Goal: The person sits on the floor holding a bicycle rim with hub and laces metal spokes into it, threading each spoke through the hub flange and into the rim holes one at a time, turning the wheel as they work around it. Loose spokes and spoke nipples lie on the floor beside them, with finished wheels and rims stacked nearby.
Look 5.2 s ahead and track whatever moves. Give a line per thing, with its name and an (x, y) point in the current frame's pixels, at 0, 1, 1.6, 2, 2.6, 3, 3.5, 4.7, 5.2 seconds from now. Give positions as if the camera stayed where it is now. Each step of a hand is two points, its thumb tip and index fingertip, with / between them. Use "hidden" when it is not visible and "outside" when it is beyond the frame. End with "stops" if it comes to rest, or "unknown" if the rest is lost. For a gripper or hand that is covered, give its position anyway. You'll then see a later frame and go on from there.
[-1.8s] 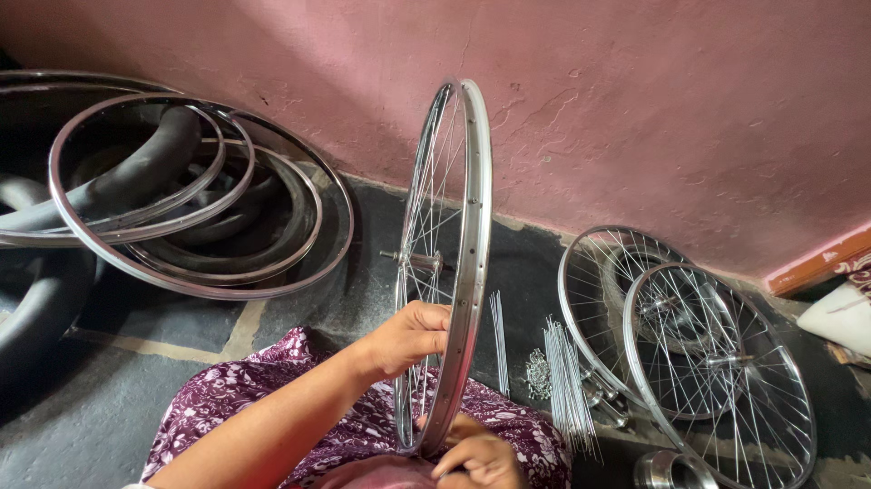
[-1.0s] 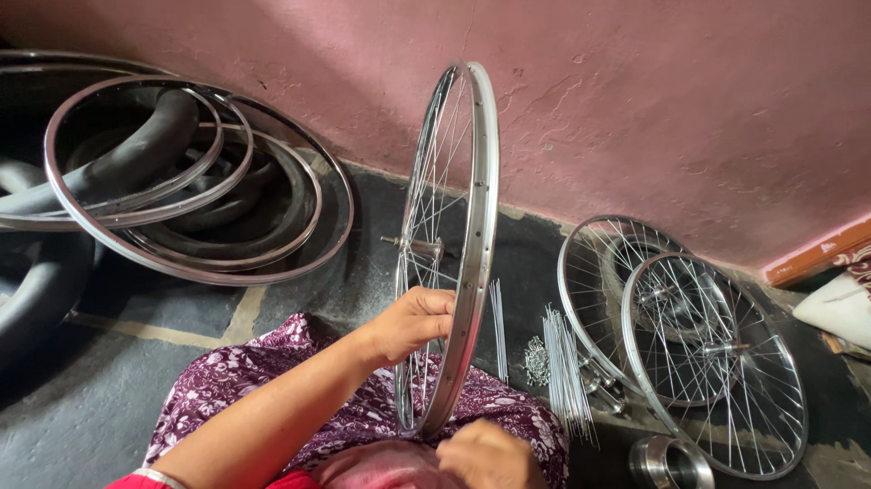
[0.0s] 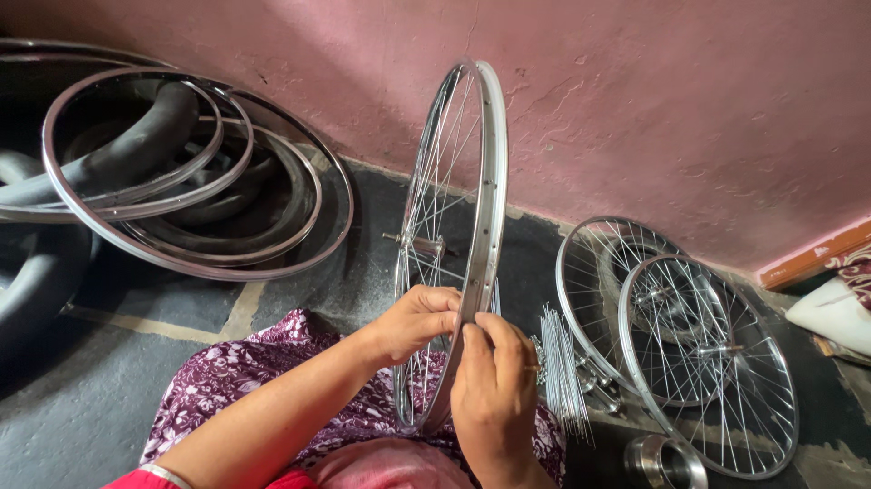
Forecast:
partly laced silver bicycle wheel: (448, 247) (447, 247) (447, 248) (443, 251) (432, 250) (427, 248) (437, 249) (425, 247) (434, 248)
left hand: (460, 320)/(470, 324) (461, 323)/(475, 324) (461, 325)/(474, 324) (459, 335)/(472, 327) (439, 329)/(463, 327) (437, 328)/(456, 330) (446, 332)/(458, 328) (428, 327)/(446, 328) (450, 384)/(454, 318)
right hand: (467, 336)/(472, 323) (471, 339)/(476, 331) (469, 343)/(473, 329) (461, 343)/(468, 333) (444, 346)/(449, 332) (445, 352)/(444, 338) (451, 346)/(453, 336) (428, 351)/(430, 337) (439, 355)/(441, 338)

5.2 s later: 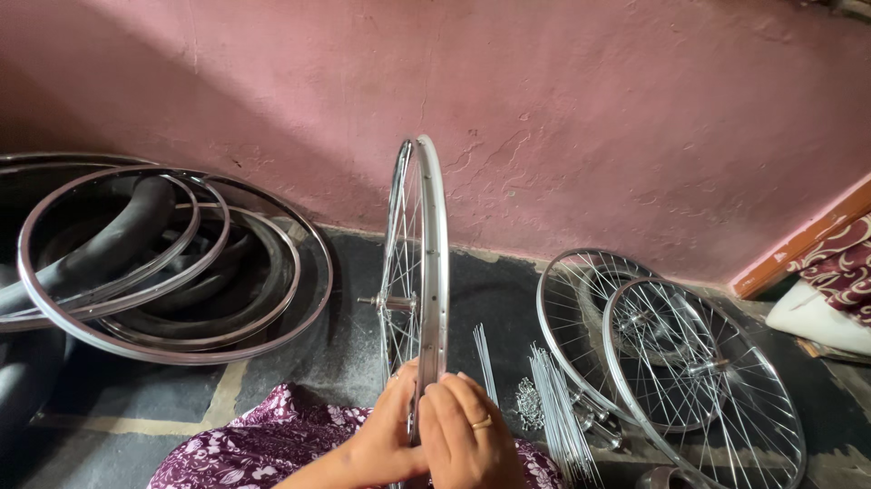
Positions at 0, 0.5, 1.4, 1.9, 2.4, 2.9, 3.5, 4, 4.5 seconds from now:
partly laced silver bicycle wheel: (412, 306) (415, 305) (412, 306) (416, 307) (414, 307) (412, 306) (369, 293) (349, 290) (342, 296)
left hand: (446, 443)/(440, 373) (457, 430)/(443, 370) (448, 433)/(439, 374) (450, 428)/(443, 375) (447, 435)/(439, 380) (444, 426)/(436, 378) (333, 425)/(348, 353) (302, 477)/(298, 406) (270, 370)/(266, 291)
right hand: (428, 414)/(428, 396) (425, 407)/(428, 395) (421, 425)/(423, 402) (424, 417)/(428, 402) (424, 424)/(424, 405) (412, 417)/(418, 406) (402, 460)/(403, 451) (494, 414)/(492, 410) (494, 419)/(492, 417)

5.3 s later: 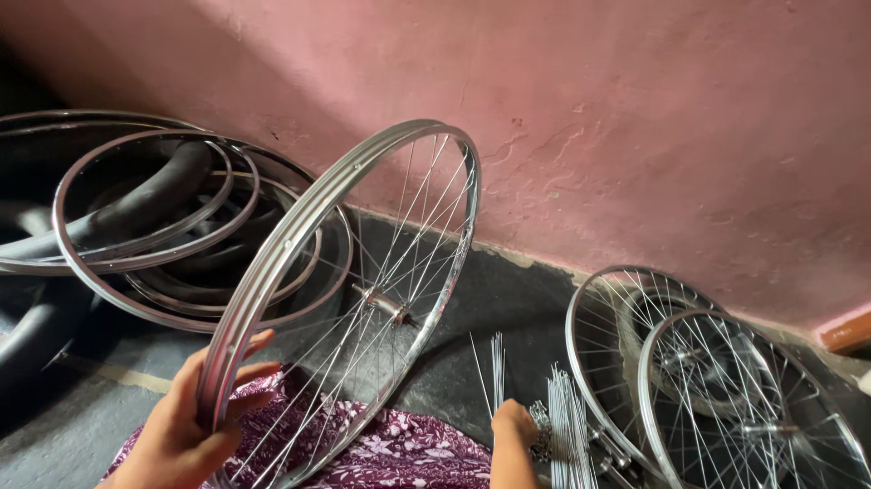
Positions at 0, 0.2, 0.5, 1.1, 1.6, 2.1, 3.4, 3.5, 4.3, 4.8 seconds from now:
partly laced silver bicycle wheel: (348, 303) (351, 300) (344, 282) (340, 283) (358, 292) (377, 301) (383, 299) (382, 297) (389, 301) (391, 303)
thin metal spoke: hidden hidden (515, 359) (449, 344) (458, 341) (393, 288) (362, 272) (360, 257) (406, 265) hidden
left hand: (229, 439)/(245, 335) (239, 410)/(248, 316) (233, 356)/(243, 267) (224, 355)/(233, 270) (242, 369)/(260, 287) (272, 391)/(292, 311) (302, 222)/(298, 223) (308, 207)/(299, 208) (407, 218)/(413, 207) (363, 231)/(384, 228)
right hand: (514, 412)/(509, 415) (513, 418)/(513, 418) (536, 397)/(534, 400) (505, 400)/(503, 392) (514, 395)/(510, 389) (449, 328)/(468, 314) (407, 317)/(447, 296) (407, 317)/(441, 296) (409, 317)/(432, 300) (412, 317)/(432, 302)

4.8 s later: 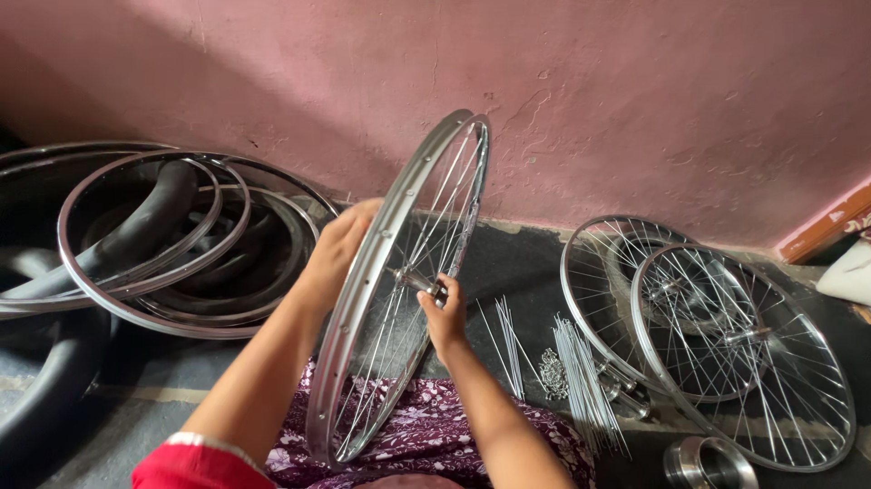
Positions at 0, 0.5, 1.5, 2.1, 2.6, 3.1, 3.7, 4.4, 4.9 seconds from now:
partly laced silver bicycle wheel: (401, 284) (418, 285) (429, 277) (396, 275) (378, 269) (370, 259) (393, 255) (422, 265) (418, 275)
left hand: (370, 219)/(387, 214) (350, 369)/(374, 316) (373, 385)/(380, 345) (369, 385)/(378, 343) (344, 384)/(339, 364) (329, 379)/(314, 369) (346, 371)/(343, 352) (436, 350)/(422, 342) (482, 357)/(465, 354)
right hand: (421, 296)/(436, 279) (414, 300)/(416, 286) (377, 351)/(398, 322) (386, 334)/(382, 310) (428, 353)/(431, 320) (547, 374)/(544, 368) (542, 359)/(542, 362) (464, 421)/(458, 415) (442, 464)/(438, 457)

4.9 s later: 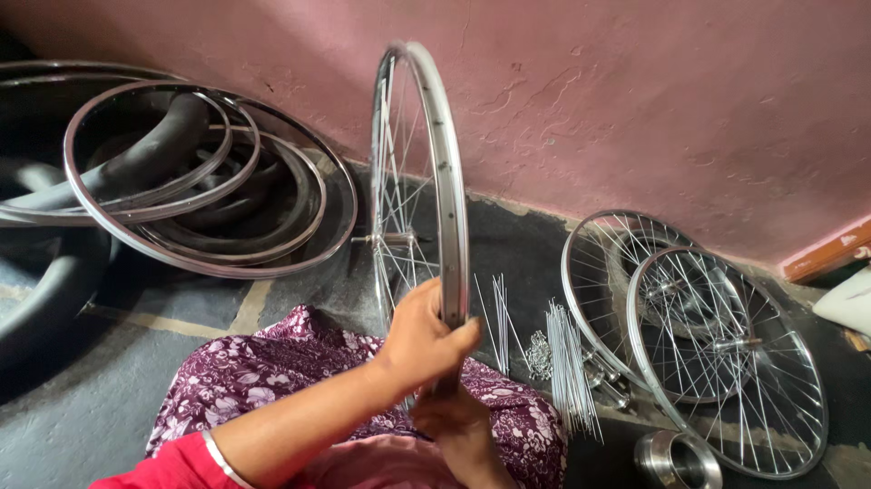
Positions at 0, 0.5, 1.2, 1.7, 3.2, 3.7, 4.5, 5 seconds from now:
left hand: (472, 323)/(456, 318) (454, 314)/(458, 310) (467, 319)/(472, 319) (464, 312)/(470, 313) (462, 311)/(481, 312) (470, 313)/(484, 318) (467, 316)/(475, 324) (466, 319)/(476, 324)
right hand: (419, 423)/(416, 415) (420, 420)/(423, 411) (495, 382)/(492, 369) (484, 328)/(486, 317) (469, 327)/(469, 312) (470, 335)/(467, 318) (436, 386)/(488, 355) (433, 393)/(483, 363)

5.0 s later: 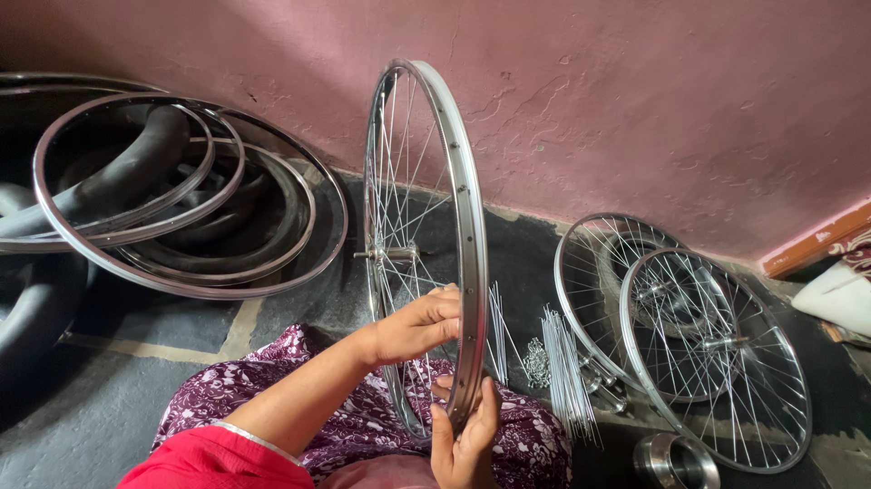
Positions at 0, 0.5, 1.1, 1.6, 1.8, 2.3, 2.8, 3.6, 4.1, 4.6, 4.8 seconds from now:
partly laced silver bicycle wheel: (422, 254) (420, 255) (419, 255) (418, 254) (420, 254) (426, 255) (378, 233) (367, 225) (360, 226) (371, 241) (384, 239)
left hand: (469, 335)/(478, 340) (466, 331)/(473, 342) (462, 337)/(476, 341) (461, 338)/(459, 339) (465, 332)/(471, 340) (467, 342)/(471, 339) (370, 265)/(358, 246) (314, 238)/(316, 205) (305, 245)/(307, 207) (319, 279)/(326, 242) (337, 282)/(342, 244)
right hand: (436, 411)/(487, 379) (433, 411)/(483, 381) (432, 411)/(476, 378) (431, 411)/(471, 378) (433, 410)/(472, 378) (434, 413)/(472, 381) (341, 446)/(353, 379) (376, 309)/(373, 278) (397, 242)/(394, 230) (399, 206)/(398, 173) (424, 209)/(420, 181)

